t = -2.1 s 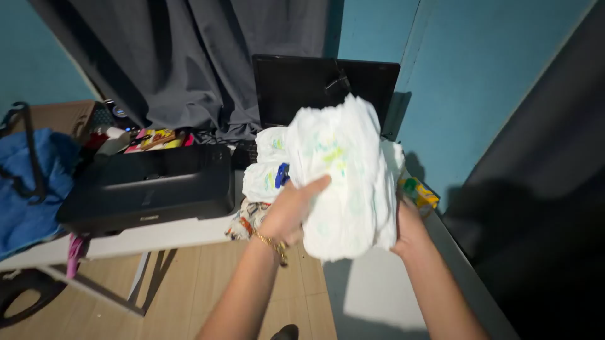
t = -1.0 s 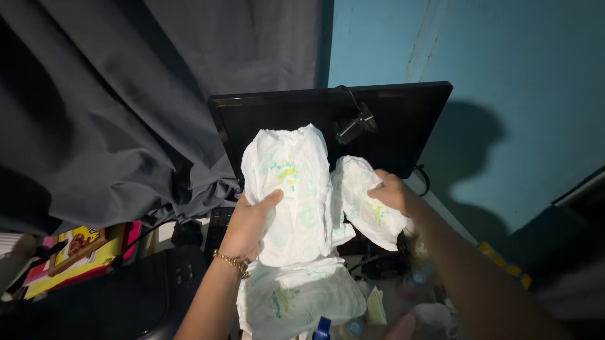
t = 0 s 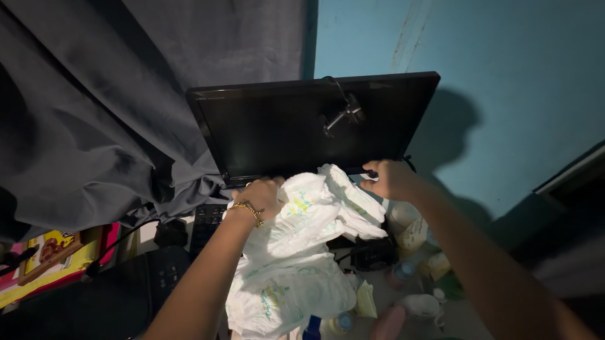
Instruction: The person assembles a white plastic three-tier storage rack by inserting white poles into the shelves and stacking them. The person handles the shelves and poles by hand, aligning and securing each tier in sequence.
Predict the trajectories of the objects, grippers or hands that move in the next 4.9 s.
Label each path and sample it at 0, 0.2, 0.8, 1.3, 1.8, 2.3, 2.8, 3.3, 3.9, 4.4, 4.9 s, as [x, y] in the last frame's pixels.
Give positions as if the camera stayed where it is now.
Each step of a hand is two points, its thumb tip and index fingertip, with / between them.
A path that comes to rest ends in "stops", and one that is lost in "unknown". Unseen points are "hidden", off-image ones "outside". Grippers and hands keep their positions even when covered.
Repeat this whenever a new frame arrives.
stack of white diapers: [295, 215] [299, 210] outside outside outside outside outside hidden hidden hidden hidden
left hand: [282, 204]/[283, 183] [283, 202]/[284, 177] [280, 189]/[277, 171] [361, 228]/[348, 223] [478, 333]/[443, 317] unknown
right hand: [363, 186]/[368, 165] [367, 187]/[370, 168] [396, 172]/[387, 156] [486, 185]/[454, 164] [597, 229]/[540, 196] outside unknown

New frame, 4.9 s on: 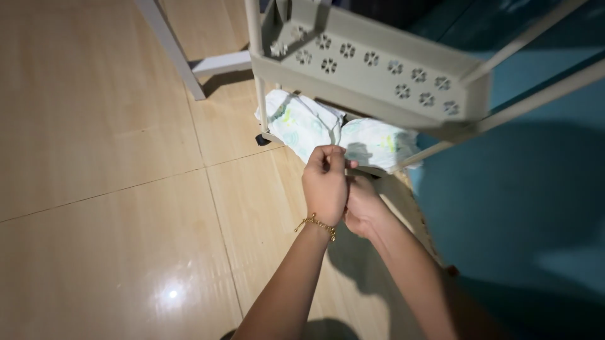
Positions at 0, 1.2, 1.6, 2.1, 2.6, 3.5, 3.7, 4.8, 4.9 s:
thick stack of white diapers: [301, 123] [307, 133] [309, 130] [315, 121] [333, 116] [296, 167] stops
small stack of white diapers: [380, 144] [380, 144] [380, 144] [380, 144] [380, 144] [380, 144] [380, 144] [362, 138] [355, 140]
left hand: [337, 150]/[345, 152] [299, 139]/[302, 141] [296, 143]/[302, 145] [294, 148]/[299, 152] [298, 139]/[308, 149] [291, 171]/[289, 154] stops
right hand: [333, 175]/[327, 173] [315, 137]/[333, 106] [324, 135]/[340, 121] [330, 123]/[339, 123] [357, 106]/[356, 105] [347, 138]/[346, 131] [366, 128]/[358, 111] [368, 137]/[365, 121] [367, 138]/[363, 118]

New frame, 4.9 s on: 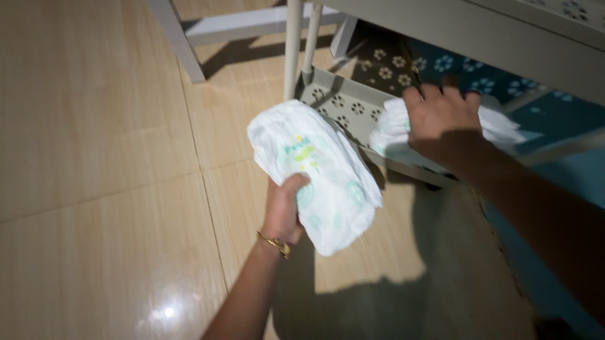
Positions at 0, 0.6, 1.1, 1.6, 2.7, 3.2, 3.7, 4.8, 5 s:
thick stack of white diapers: [316, 174] [239, 228] outside hidden hidden hidden hidden hidden hidden
left hand: [306, 179]/[302, 150] [237, 234]/[241, 192] outside/[31, 196] unknown
right hand: [418, 127]/[412, 98] [427, 178]/[445, 122] [416, 186]/[471, 101] unknown

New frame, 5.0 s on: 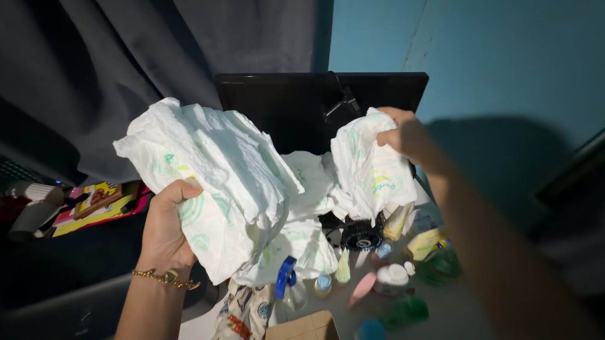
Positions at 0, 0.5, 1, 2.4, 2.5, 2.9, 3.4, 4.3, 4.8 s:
thick stack of white diapers: [210, 184] [215, 175] [225, 165] [298, 162] [299, 161] [296, 143] stops
small stack of white diapers: [372, 167] [358, 183] [354, 185] [367, 162] stops
left hand: [196, 189]/[215, 165] [202, 177]/[218, 160] [217, 164]/[229, 152] [290, 151]/[278, 117] [293, 147]/[279, 114] [297, 141]/[280, 118] [291, 151]/[279, 160] outside outside
right hand: [379, 140]/[372, 113] [349, 159]/[345, 136] [349, 167]/[352, 139] [381, 172]/[379, 139] [382, 172]/[379, 140] [389, 165]/[389, 135] [430, 184]/[428, 150] outside/[587, 322] outside

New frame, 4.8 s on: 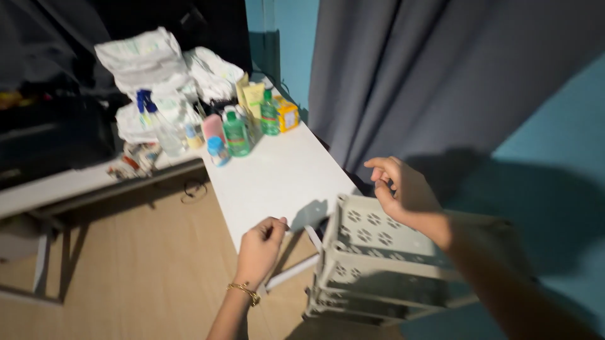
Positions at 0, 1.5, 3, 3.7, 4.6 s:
white plastic tiered storage rack: [402, 263] [424, 286] [432, 289] [416, 310] [430, 324]
left hand: [283, 220]/[285, 233] [344, 298]/[337, 291] [340, 302]/[339, 304] [343, 310]/[336, 307] [327, 319]/[328, 313]
right hand: [379, 182]/[370, 165] [472, 290]/[468, 284] [336, 335]/[338, 322] [336, 339]/[346, 321] outside/[343, 328]

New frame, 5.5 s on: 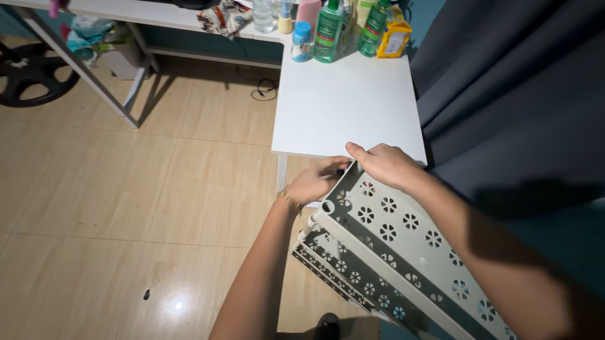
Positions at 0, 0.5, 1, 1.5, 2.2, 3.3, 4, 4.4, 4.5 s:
white plastic tiered storage rack: [392, 253] [398, 253] [400, 241] [401, 242] [395, 240] [391, 245] [397, 246] stops
left hand: [342, 182]/[349, 160] [351, 185]/[353, 185] [322, 185]/[326, 185] [324, 186]/[327, 183] [323, 179]/[325, 186] [335, 204]/[337, 204] [348, 204]/[345, 205] [341, 197]/[337, 193] [334, 195]/[326, 190]
right hand: [348, 147]/[368, 170] [337, 159]/[357, 171] [305, 162]/[327, 172] [308, 161]/[329, 171] [306, 162]/[330, 174] [313, 187]/[330, 199] [327, 186]/[348, 199] [321, 182]/[335, 195] [318, 185]/[334, 195]

